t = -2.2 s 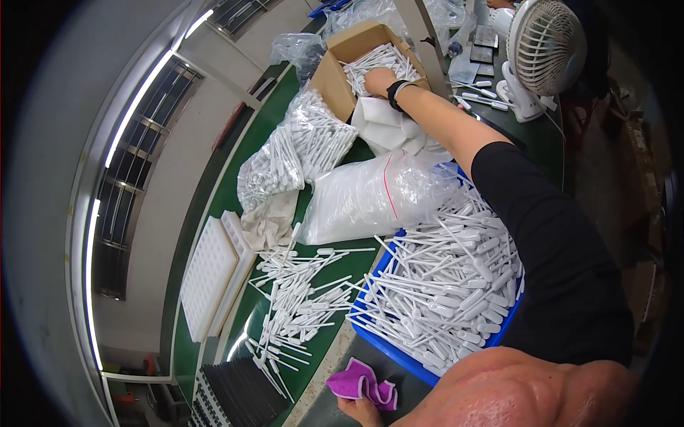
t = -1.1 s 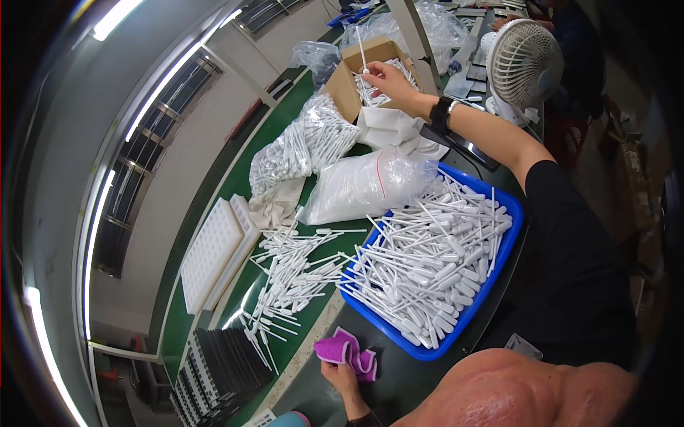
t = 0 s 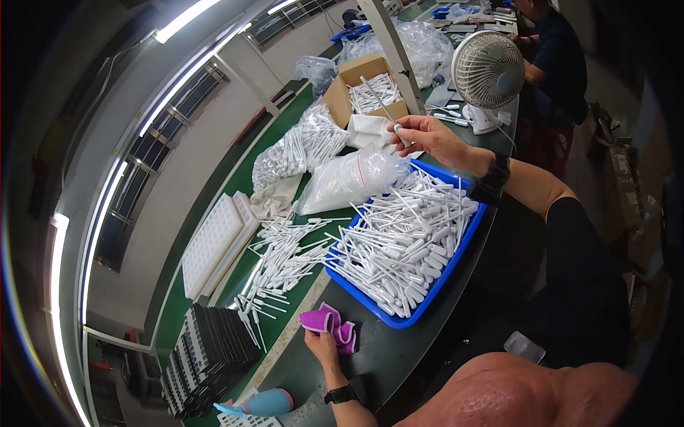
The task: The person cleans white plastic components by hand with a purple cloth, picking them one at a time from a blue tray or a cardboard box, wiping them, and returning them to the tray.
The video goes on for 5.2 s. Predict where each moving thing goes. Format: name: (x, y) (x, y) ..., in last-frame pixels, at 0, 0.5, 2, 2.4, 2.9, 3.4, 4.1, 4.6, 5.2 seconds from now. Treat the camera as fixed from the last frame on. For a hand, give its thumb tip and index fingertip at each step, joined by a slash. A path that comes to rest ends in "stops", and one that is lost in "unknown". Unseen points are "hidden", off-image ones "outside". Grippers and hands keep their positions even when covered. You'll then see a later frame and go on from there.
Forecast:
purple cloth: (328, 326) (328, 327) (332, 332) (328, 328) (327, 337) (318, 345) (307, 344) (304, 343) (298, 356)
white plastic stem component: (392, 120) (393, 125) (394, 141) (396, 203) hidden hidden hidden hidden hidden
white plastic stem component: hidden hidden hidden hidden hidden hidden hidden (298, 341) (307, 361)
left hand: (322, 320)/(322, 316) (322, 320)/(322, 317) (325, 324)/(324, 321) (323, 323)/(322, 319) (320, 329)/(319, 325) (289, 343)/(295, 333) (280, 341)/(288, 328) (295, 347)/(301, 332) (283, 355)/(292, 347)
right hand: (402, 131)/(390, 132) (403, 138)/(392, 138) (406, 154)/(394, 154) (412, 212)/(405, 208) (415, 222)/(409, 200) (332, 278)/(331, 261) (273, 287)/(275, 280) (299, 341)/(301, 329) (315, 365)/(317, 372)

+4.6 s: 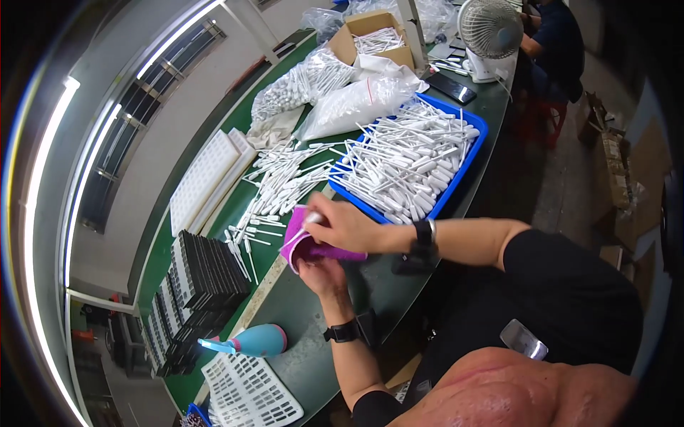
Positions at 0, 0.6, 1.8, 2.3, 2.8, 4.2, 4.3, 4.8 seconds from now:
purple cloth: (307, 242) (296, 261) (321, 246) (326, 253) (338, 251) (319, 256) stops
white plastic stem component: (307, 225) (309, 262) (303, 232) (304, 218) (330, 207) (325, 211) (327, 208) hidden
left hand: (296, 246)/(305, 228) (280, 259)/(292, 249) (321, 248)/(326, 245) (314, 243)/(314, 236) (334, 236)/(336, 231) (299, 248)/(302, 245) stops
right hand: (309, 224)/(311, 212) (319, 265)/(322, 272) (326, 257)/(332, 270) (334, 219)/(327, 224) (334, 212)/(325, 215) (337, 214)/(332, 225) (350, 209)/(345, 215) (359, 148)/(359, 140)

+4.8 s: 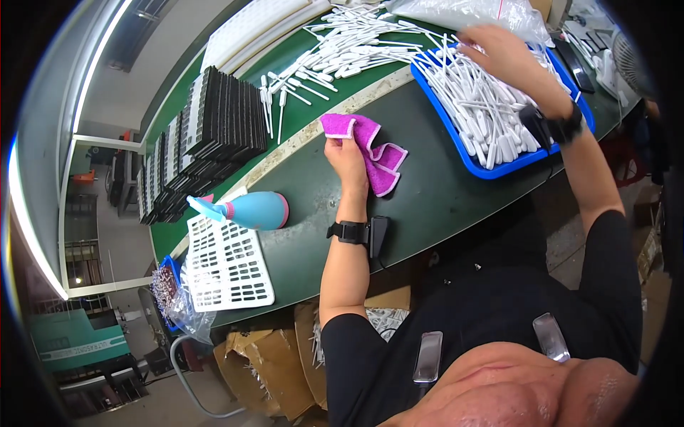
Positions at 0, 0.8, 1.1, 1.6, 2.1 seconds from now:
white plastic stem component: hidden hidden (312, 74) (357, 104) (337, 110)
left hand: (347, 124)/(353, 123) (352, 121)/(357, 120) (329, 130)/(337, 127) (343, 128)/(350, 123) (366, 128)/(368, 121)
right hand: (465, 47)/(467, 40) (336, 75)/(333, 70) (303, 71)/(297, 54) (375, 105)/(377, 103) (372, 135)/(372, 132)

